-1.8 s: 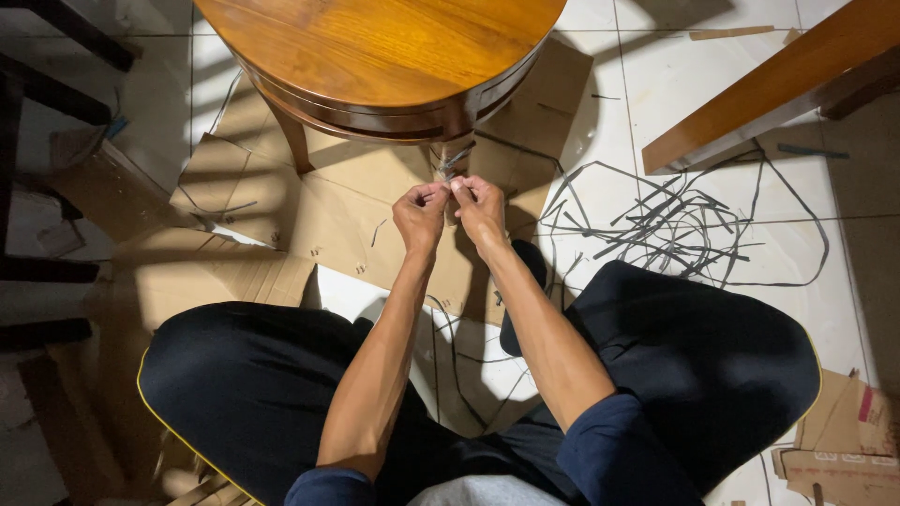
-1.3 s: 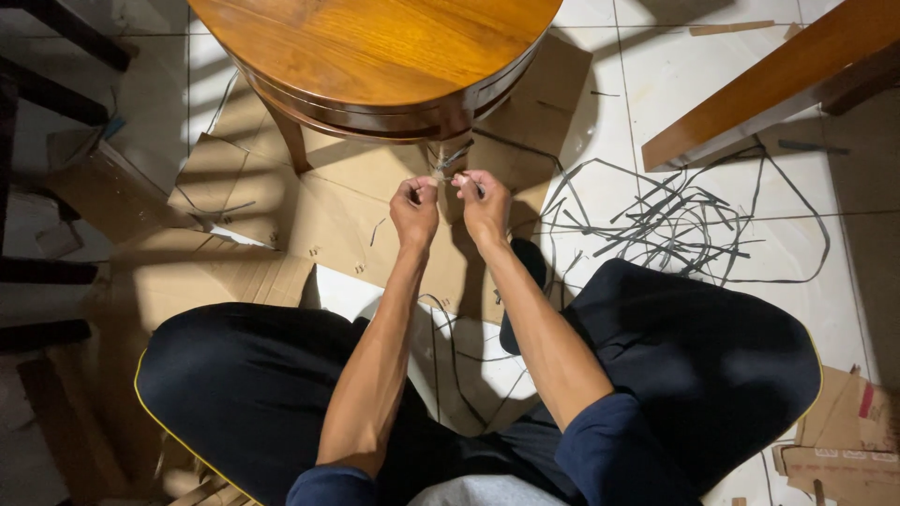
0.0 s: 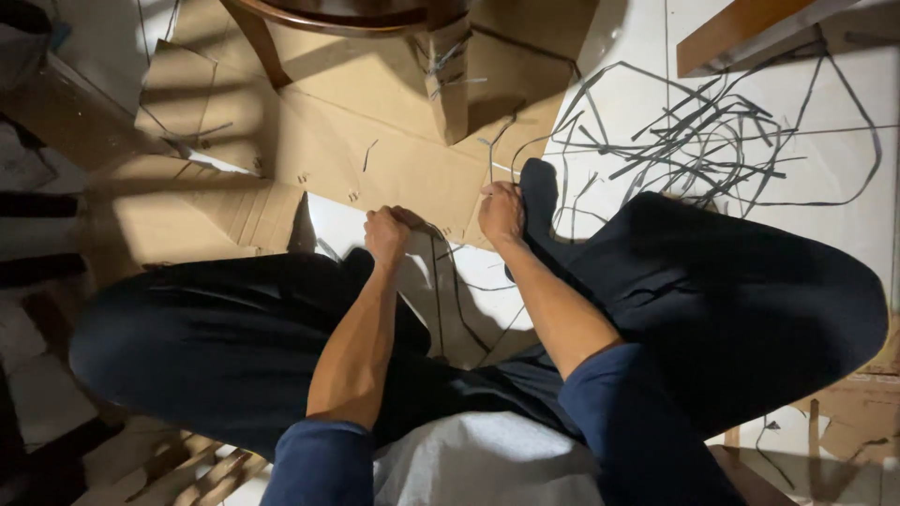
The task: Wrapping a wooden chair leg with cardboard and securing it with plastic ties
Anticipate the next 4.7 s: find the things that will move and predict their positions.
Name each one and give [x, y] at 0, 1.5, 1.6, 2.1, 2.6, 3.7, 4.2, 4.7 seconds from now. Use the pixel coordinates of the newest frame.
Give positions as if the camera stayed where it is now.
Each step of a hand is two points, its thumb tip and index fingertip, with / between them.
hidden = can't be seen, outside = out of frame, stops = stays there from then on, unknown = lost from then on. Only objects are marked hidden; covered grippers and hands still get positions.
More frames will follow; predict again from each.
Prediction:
grey plastic tie strip: [491, 163] hidden hidden [452, 116] [443, 131] [452, 111] [463, 108] [452, 100]
left hand: [397, 217]/[395, 219] [415, 95]/[420, 90] [421, 95]/[425, 88] [427, 122]/[425, 121] [435, 127]/[436, 125] [445, 121]/[442, 116] stops
right hand: [487, 199]/[482, 196] [485, 103]/[493, 105] [483, 106]/[490, 111] [471, 118]/[465, 121] [434, 157]/[426, 160] [445, 114]/[444, 115] [461, 108]/[461, 109] [455, 96]/[462, 96]

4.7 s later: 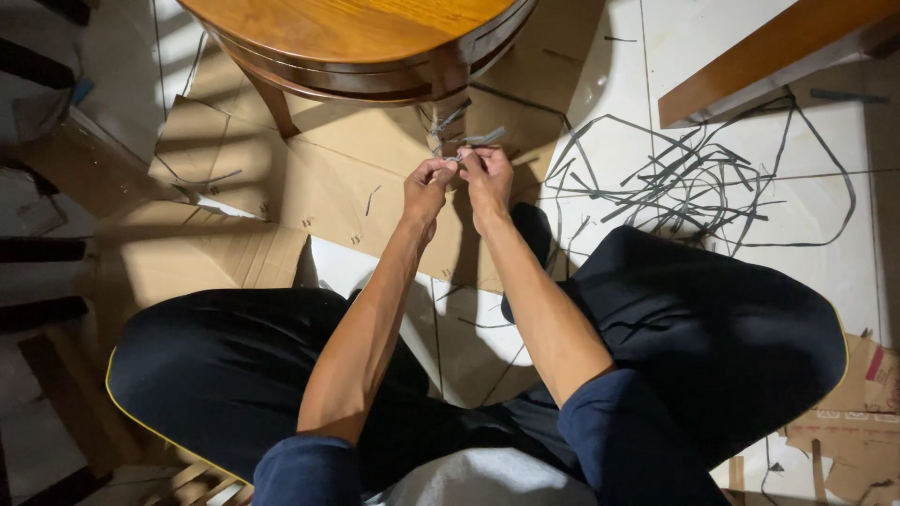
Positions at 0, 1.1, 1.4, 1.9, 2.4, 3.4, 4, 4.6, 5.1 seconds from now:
grey plastic tie strip: [460, 152] [451, 171] [450, 167] [453, 164] [447, 166] [448, 168] [446, 157] [445, 161] [452, 157]
left hand: [454, 164]/[452, 162] [456, 180]/[451, 170] [450, 173]/[449, 175] [445, 175]/[444, 172] [443, 177]/[446, 181] [431, 165]/[434, 175] [419, 158]/[411, 167] [413, 167]/[406, 178] [422, 142]/[414, 145]
right hand: [463, 148]/[469, 148] [451, 173]/[453, 177] [460, 157]/[467, 156] [455, 162]/[452, 158] [449, 167]/[455, 156] [468, 162]/[470, 161] [487, 152]/[508, 135] [469, 154]/[467, 162] [478, 151]/[482, 163]

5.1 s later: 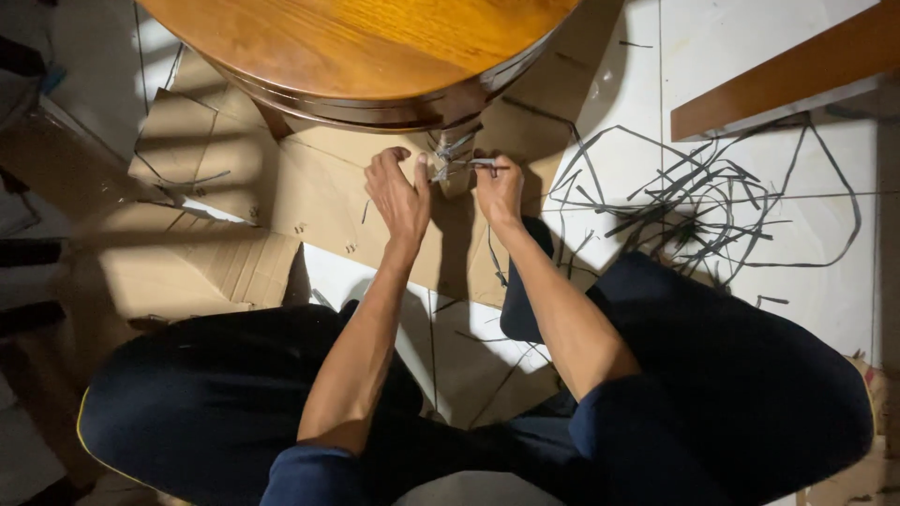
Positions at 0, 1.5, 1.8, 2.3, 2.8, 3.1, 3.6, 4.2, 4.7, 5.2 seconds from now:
grey plastic tie strip: [450, 170] [445, 186] [445, 185] [444, 184] [445, 188] [441, 183] [440, 180] stops
thin bent plastic tie strip: [492, 252] hidden hidden hidden hidden hidden hidden [486, 225] [520, 194] hidden
left hand: [419, 159]/[410, 162] [440, 183]/[435, 175] [440, 185]/[433, 176] [437, 186]/[430, 176] [437, 191]/[434, 189] [423, 184]/[421, 185] [417, 180]/[416, 179] [427, 243]/[416, 240] stops
right hand: [478, 164]/[482, 177] [450, 187]/[445, 196] [450, 185]/[444, 187] [446, 183]/[441, 183] [448, 182]/[443, 181] [468, 174]/[457, 178] [480, 174]/[464, 177] [471, 265]/[479, 254] [532, 195]/[530, 190] [733, 238]/[732, 236]

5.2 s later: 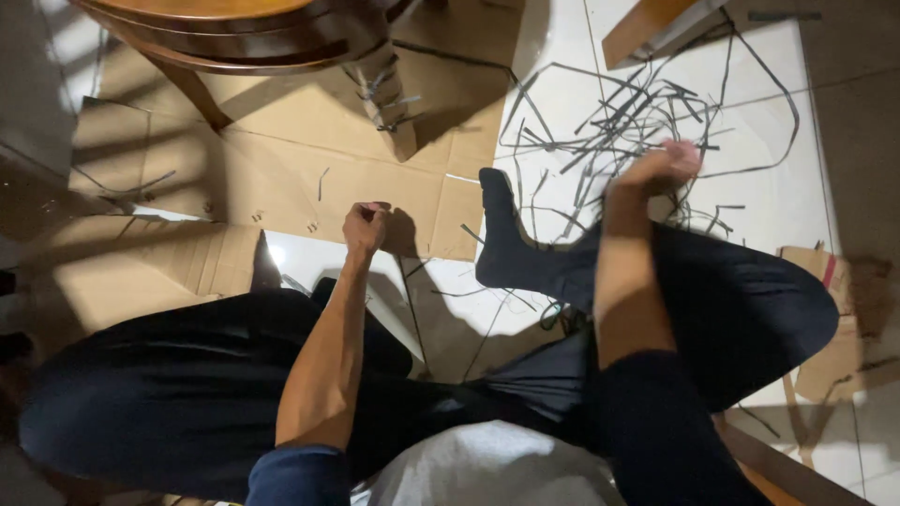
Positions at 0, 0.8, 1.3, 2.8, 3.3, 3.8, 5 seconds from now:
grey plastic tie strip: hidden [550, 143] [530, 152] [428, 27] [483, 79] [511, 106] [399, 129]
left hand: [386, 207]/[379, 207] [393, 220]/[388, 217] [404, 203]/[401, 204] outside [185, 376]/[188, 409] [435, 334]/[409, 317] [318, 127]/[323, 110]
right hand: [681, 144]/[681, 142] [552, 135]/[563, 126] [483, 176]/[506, 146] [429, 74]/[444, 71] [543, 123]/[586, 102] [520, 115]/[543, 119] [396, 138]/[401, 132]

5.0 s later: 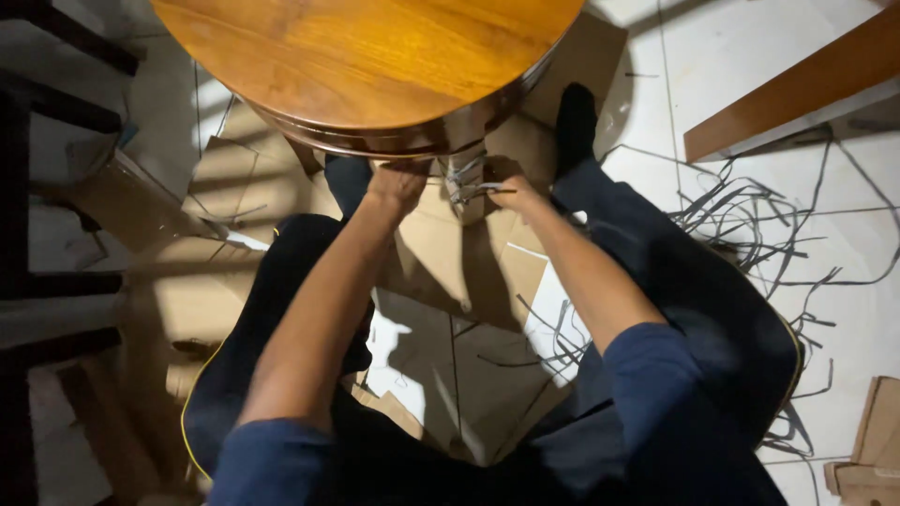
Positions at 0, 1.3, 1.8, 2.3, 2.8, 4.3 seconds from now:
grey plastic tie strip: [488, 187] [469, 218] [473, 215] [471, 209] [460, 208] [471, 213]
left hand: [418, 181]/[423, 166] [460, 213]/[458, 212] [464, 211]/[463, 205] [463, 210]/[461, 206] [457, 206]/[458, 204] [464, 219]/[460, 222]
right hand: [480, 193]/[485, 186] [469, 231]/[465, 231] [470, 227]/[473, 221] [466, 223]/[465, 217] [462, 222]/[462, 219] [474, 208]/[473, 213]

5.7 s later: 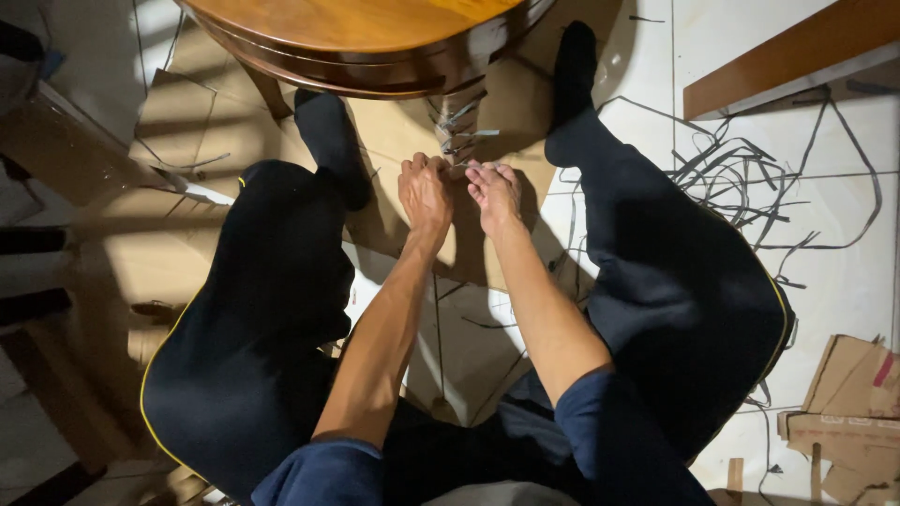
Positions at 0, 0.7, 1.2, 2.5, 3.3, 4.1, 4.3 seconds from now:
right hand: [485, 166]/[492, 165] [493, 168]/[496, 165] [464, 185]/[456, 186] [449, 175]/[448, 175] [465, 170]/[465, 169] [442, 185]/[444, 190] [450, 188]/[448, 189]

